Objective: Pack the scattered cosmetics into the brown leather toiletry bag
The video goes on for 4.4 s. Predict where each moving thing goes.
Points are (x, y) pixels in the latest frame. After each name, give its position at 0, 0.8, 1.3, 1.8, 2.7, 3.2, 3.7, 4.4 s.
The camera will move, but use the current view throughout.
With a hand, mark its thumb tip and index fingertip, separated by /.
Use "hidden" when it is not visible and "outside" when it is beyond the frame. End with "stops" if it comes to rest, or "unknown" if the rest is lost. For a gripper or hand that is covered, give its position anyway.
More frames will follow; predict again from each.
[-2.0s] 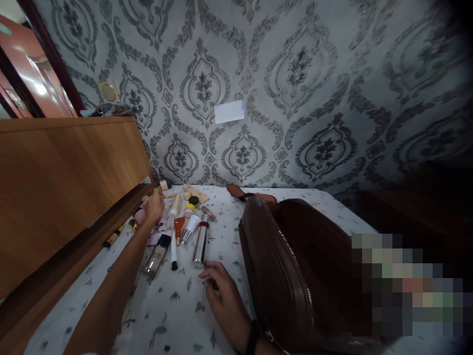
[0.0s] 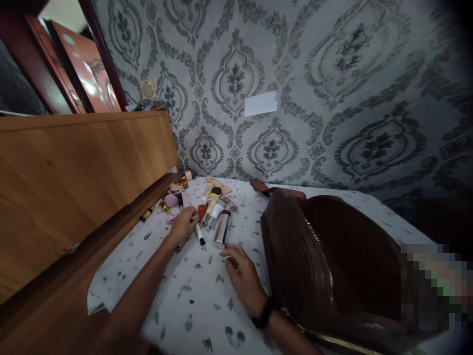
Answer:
orange cosmetic tube: (202, 212) (202, 212) (204, 211) (204, 209) (218, 232) (219, 239) stops
left hand: (196, 218)/(198, 217) (201, 223)/(204, 218) (205, 225)/(204, 219) (198, 212)/(198, 209) (208, 212)/(204, 217) (214, 215)/(203, 226) (214, 217)/(206, 228) (217, 221)/(216, 225)
right hand: (228, 260)/(219, 257) (229, 264)/(219, 258) (226, 266)/(218, 258) (228, 265)/(220, 258) (226, 254)/(228, 235) (228, 248)/(226, 244) (227, 248)/(228, 246) (225, 252)/(228, 246)

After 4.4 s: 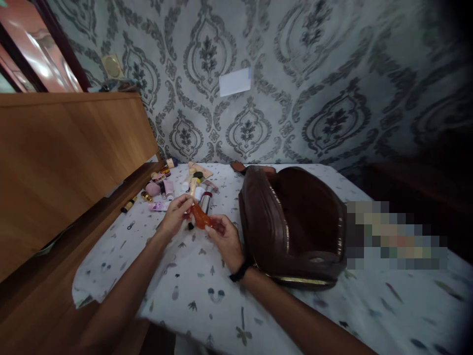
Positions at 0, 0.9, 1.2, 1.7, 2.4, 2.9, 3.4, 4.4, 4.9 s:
orange cosmetic tube: (200, 217) (312, 180) (281, 194) (258, 196) (252, 192) (251, 193) hidden hidden hidden
left hand: (195, 200)/(195, 204) (323, 159)/(315, 159) (283, 185)/(291, 181) (260, 186)/(270, 180) (258, 183)/(266, 178) (249, 187)/(255, 183) (247, 193)/(253, 190) (251, 192)/(260, 188) (254, 188)/(265, 182)
right hand: (205, 227)/(208, 221) (206, 229)/(207, 224) (208, 229)/(208, 227) (208, 229)/(206, 227) (209, 228)/(205, 228) (208, 228)/(205, 229) (209, 230)/(205, 231) stops

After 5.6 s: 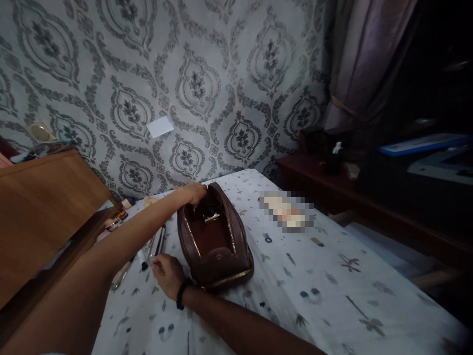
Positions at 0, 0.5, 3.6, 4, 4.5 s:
left hand: (194, 208)/(199, 201) (187, 171)/(189, 171) (144, 236)/(149, 231) (139, 238)/(144, 235) (144, 239)/(147, 237)

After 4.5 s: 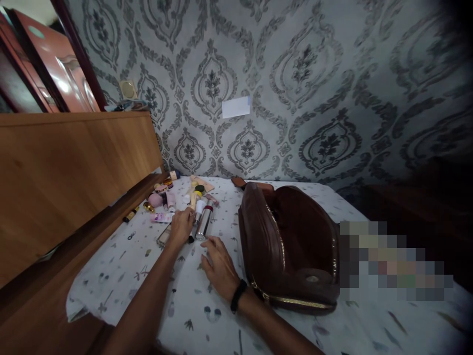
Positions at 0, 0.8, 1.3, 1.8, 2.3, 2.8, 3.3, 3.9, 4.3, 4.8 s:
beige makeup brush: (193, 201) (193, 201) (194, 202) (191, 203) (192, 202) (199, 202) (269, 190) (308, 207) (306, 216) (305, 219)
left hand: (191, 215)/(194, 214) (194, 217)/(197, 212) (191, 216)/(194, 210) (183, 206)/(185, 207) (184, 205)/(186, 206) (187, 203)/(187, 204) (249, 173)/(243, 170) (302, 190)/(300, 183) (304, 202)/(302, 194) (303, 208)/(305, 206)
right hand: (205, 257)/(198, 246) (205, 256)/(197, 236) (202, 257)/(198, 234) (205, 251)/(200, 231) (199, 242)/(197, 229) (207, 253)/(204, 231) (212, 270)/(210, 242) (210, 270)/(208, 248) (210, 271)/(209, 251) (209, 270)/(208, 255)

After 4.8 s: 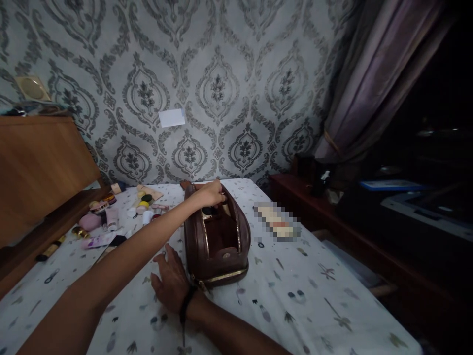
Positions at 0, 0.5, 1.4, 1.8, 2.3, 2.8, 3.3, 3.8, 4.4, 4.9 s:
left hand: (223, 200)/(224, 198) (222, 198)/(225, 196) (189, 194)/(189, 191) unknown

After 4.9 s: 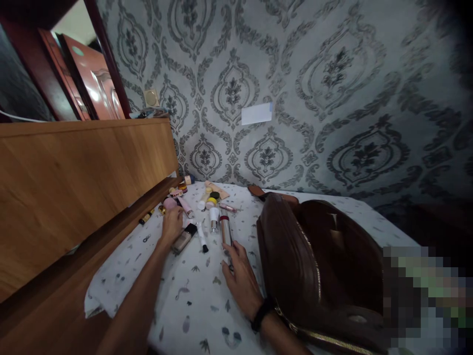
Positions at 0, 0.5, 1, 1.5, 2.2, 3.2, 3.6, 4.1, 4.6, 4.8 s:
round pink makeup puff: (169, 204) (170, 206) (170, 208) (161, 218) (165, 235) (157, 231) stops

